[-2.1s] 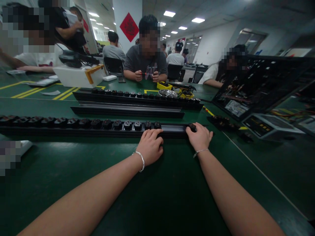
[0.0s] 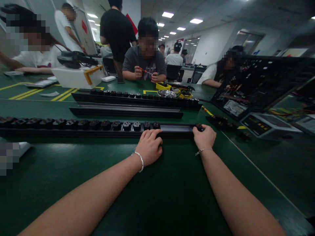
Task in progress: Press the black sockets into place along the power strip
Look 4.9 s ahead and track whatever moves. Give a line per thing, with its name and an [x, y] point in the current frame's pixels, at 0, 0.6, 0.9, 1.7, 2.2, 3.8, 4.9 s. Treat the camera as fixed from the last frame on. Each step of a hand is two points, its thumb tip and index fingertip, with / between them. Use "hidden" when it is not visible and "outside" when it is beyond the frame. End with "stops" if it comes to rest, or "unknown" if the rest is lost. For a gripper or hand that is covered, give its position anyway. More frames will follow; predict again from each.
black socket module: [199, 127] [201, 127] [202, 127] [205, 127] [206, 128] [239, 134] hidden
right hand: [196, 128]/[198, 127] [197, 127]/[201, 126] [198, 127]/[202, 126] [201, 128]/[204, 126] [202, 128]/[206, 126] [234, 133]/[239, 132] [221, 125]/[223, 121]

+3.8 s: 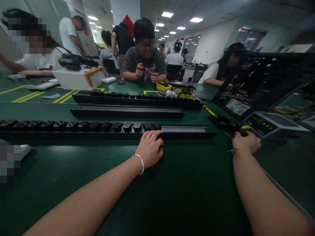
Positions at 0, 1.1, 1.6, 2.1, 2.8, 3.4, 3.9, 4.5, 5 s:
black socket module: [157, 127] [157, 127] [158, 126] [159, 128] [160, 127] [161, 127] [163, 127] [164, 127] [165, 126]
left hand: [161, 148]/[163, 146] [162, 149]/[163, 148] [159, 149]/[161, 143] [152, 150]/[153, 145] [153, 145]/[154, 144] stops
right hand: [237, 133]/[242, 132] [224, 125]/[226, 121] [156, 126]/[159, 124] [156, 128]/[159, 126] [158, 127]/[160, 126] [159, 127]/[161, 126] [160, 127]/[162, 125] [161, 127]/[163, 125] [163, 127]/[165, 125]

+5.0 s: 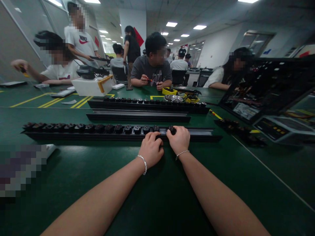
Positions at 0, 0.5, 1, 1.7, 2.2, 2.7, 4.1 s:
black socket module: [172, 130] [174, 130] [175, 130] [178, 130] [179, 130] stops
right hand: [170, 130]/[172, 129] [171, 130]/[174, 129] [172, 130]/[175, 129] [175, 130]/[177, 129] [176, 130]/[179, 129] [176, 130]/[180, 129] [178, 130]/[181, 129]

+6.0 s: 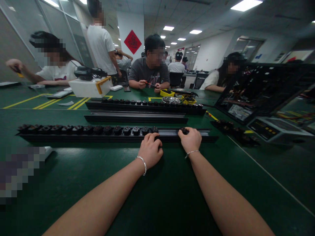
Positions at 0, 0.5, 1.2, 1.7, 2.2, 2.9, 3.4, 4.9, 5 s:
black socket module: [185, 130] [186, 131] [188, 131] [189, 130] [189, 131] [190, 131] [191, 131] stops
right hand: [181, 130]/[184, 130] [182, 130]/[185, 130] [184, 131]/[186, 130] [185, 131]/[188, 130] [186, 132]/[191, 131] [187, 131]/[191, 133] stops

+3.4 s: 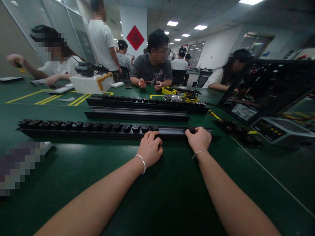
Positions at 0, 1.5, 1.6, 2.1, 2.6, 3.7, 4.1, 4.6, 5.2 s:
black socket module: [192, 130] [194, 131] [194, 130] [198, 131] [199, 130] [202, 130] [204, 131] [206, 131] [209, 131]
right hand: [188, 130]/[193, 131] [189, 130]/[194, 132] [190, 130]/[194, 132] [194, 130]/[198, 132] [195, 131]/[199, 132] [199, 131]/[203, 131] [200, 131]/[204, 130] [201, 130]/[206, 130] [204, 131]/[209, 131]

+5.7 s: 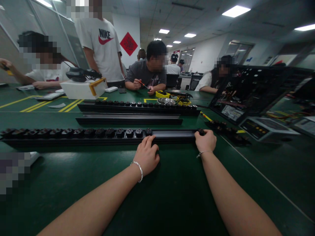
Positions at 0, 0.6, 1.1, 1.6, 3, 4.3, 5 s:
black socket module: [201, 132] [204, 132] [206, 132] [209, 132] [229, 137] [229, 138] hidden
left hand: [157, 154]/[158, 151] [157, 154]/[158, 151] [157, 154]/[158, 151] [157, 154]/[158, 150] [157, 154]/[158, 151] [156, 154]/[158, 151] [149, 143]/[149, 136]
right hand: [197, 132]/[202, 131] [200, 132]/[204, 132] [201, 132]/[206, 132] [204, 133]/[208, 132] [222, 136]/[226, 136] [223, 141]/[231, 136] [174, 131]/[173, 126]

